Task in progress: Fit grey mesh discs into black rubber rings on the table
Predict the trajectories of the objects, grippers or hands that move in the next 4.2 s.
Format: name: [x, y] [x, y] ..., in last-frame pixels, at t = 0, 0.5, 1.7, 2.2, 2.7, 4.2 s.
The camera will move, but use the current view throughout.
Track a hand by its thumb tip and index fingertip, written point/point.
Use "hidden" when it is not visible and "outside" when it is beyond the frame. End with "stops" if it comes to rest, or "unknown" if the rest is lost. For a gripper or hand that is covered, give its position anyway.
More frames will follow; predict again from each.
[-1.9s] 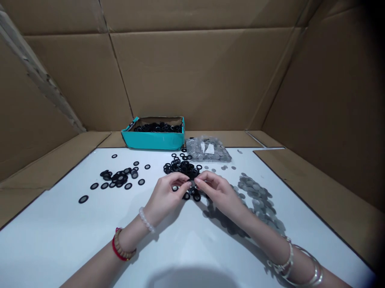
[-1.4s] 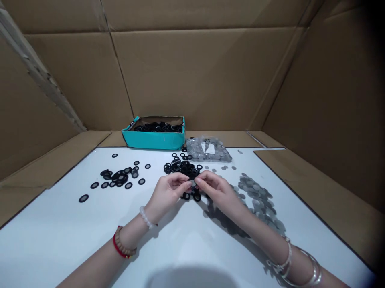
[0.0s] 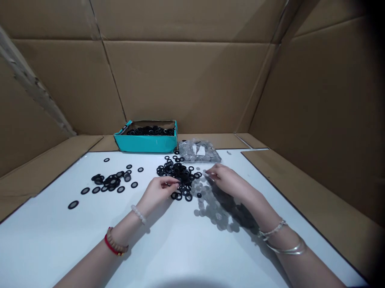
grey mesh disc: hidden [205, 188] [185, 181] [185, 182] [185, 183] [181, 182]
right hand: [212, 178]/[207, 179] [211, 193]/[209, 194] [187, 180]/[188, 180] [186, 183]/[189, 183] [188, 182]/[187, 183] [182, 184]/[183, 186]

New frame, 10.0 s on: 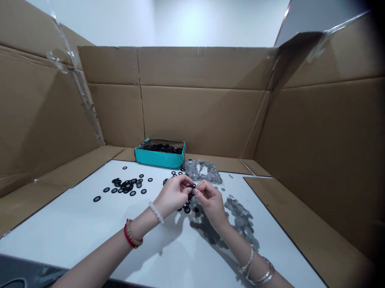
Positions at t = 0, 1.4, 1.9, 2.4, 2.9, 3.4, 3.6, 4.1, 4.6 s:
black rubber ring: [194, 187] hidden hidden hidden [188, 181] [175, 156] [146, 133] [143, 136] [189, 185]
grey mesh disc: [194, 187] hidden hidden hidden [188, 181] [175, 156] [146, 133] [143, 136] [189, 185]
black cable with strap loop: hidden [159, 180] [165, 199] [173, 191] [161, 204] [165, 197] [143, 197] [161, 181] [176, 205]
right hand: [195, 189]/[200, 196] [140, 155]/[125, 168] [169, 202]/[165, 207] [179, 201]/[181, 208] [167, 215]/[163, 221] [157, 195]/[159, 196] [134, 192]/[140, 194] [158, 171]/[162, 173] [178, 214]/[184, 212]

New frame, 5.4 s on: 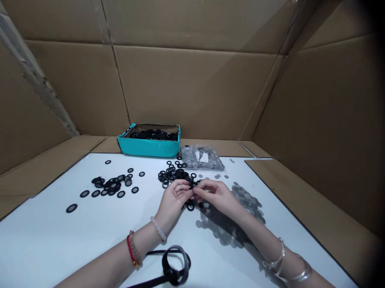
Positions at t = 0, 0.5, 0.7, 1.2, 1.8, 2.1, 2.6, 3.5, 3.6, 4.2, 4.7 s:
left hand: [195, 190]/[188, 185] [192, 187]/[187, 182] [195, 189]/[191, 185] [195, 190]/[192, 192] [193, 189]/[193, 186] [194, 190]/[191, 182] [197, 191]/[190, 187] [194, 190]/[188, 187] [195, 191]/[189, 188] [197, 191]/[190, 187] [194, 188]/[192, 185]
right hand: [194, 190]/[194, 195] [192, 190]/[193, 189] [194, 190]/[194, 194] [196, 191]/[199, 197] [196, 187]/[197, 193] [195, 188]/[198, 194] [196, 190]/[202, 197] [196, 188]/[196, 187] [195, 190]/[194, 190] [197, 188]/[196, 193] [194, 192]/[195, 196]

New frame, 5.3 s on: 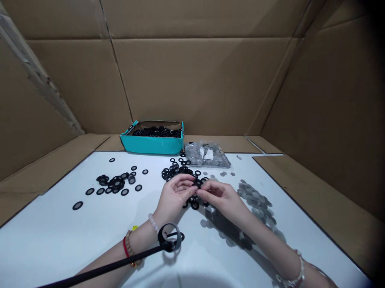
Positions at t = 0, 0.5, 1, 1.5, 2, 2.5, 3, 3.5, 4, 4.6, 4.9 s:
left hand: [199, 186]/[194, 180] [200, 186]/[195, 179] [195, 185]/[197, 182] [196, 187]/[195, 183] [195, 190]/[193, 182] [197, 187]/[198, 183] [199, 186]/[194, 183] [195, 182]/[196, 178] [198, 184]/[198, 181] [194, 180]/[198, 179] [197, 185]/[196, 179]
right hand: [198, 190]/[202, 196] [202, 184]/[199, 190] [203, 186]/[200, 180] [200, 187]/[200, 189] [201, 186]/[202, 192] [201, 187]/[200, 188] [201, 186]/[201, 189] [204, 182]/[199, 185] [202, 186]/[205, 193] [200, 185]/[199, 190] [203, 182]/[202, 189]

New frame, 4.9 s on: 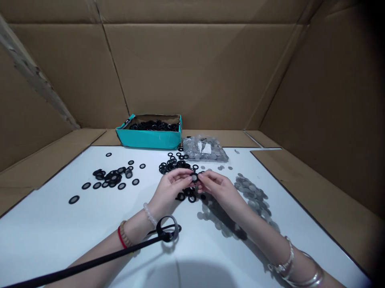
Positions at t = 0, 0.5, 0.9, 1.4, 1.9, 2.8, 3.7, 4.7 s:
black rubber ring: hidden hidden hidden hidden hidden [179, 177] [196, 179] [195, 181]
grey mesh disc: hidden hidden hidden hidden hidden [208, 186] [198, 182] [196, 183]
left hand: [194, 178]/[193, 173] [192, 180]/[194, 176] [191, 175]/[192, 171] [193, 177]/[192, 174] [129, 155]/[131, 149] [177, 177]/[182, 178] [199, 183]/[197, 187] [197, 180]/[195, 182]
right hand: [200, 175]/[199, 182] [200, 178]/[199, 175] [201, 176]/[198, 174] [201, 175]/[196, 175] [210, 191]/[207, 185] [212, 187]/[210, 191] [199, 180]/[203, 185] [198, 183]/[203, 192]

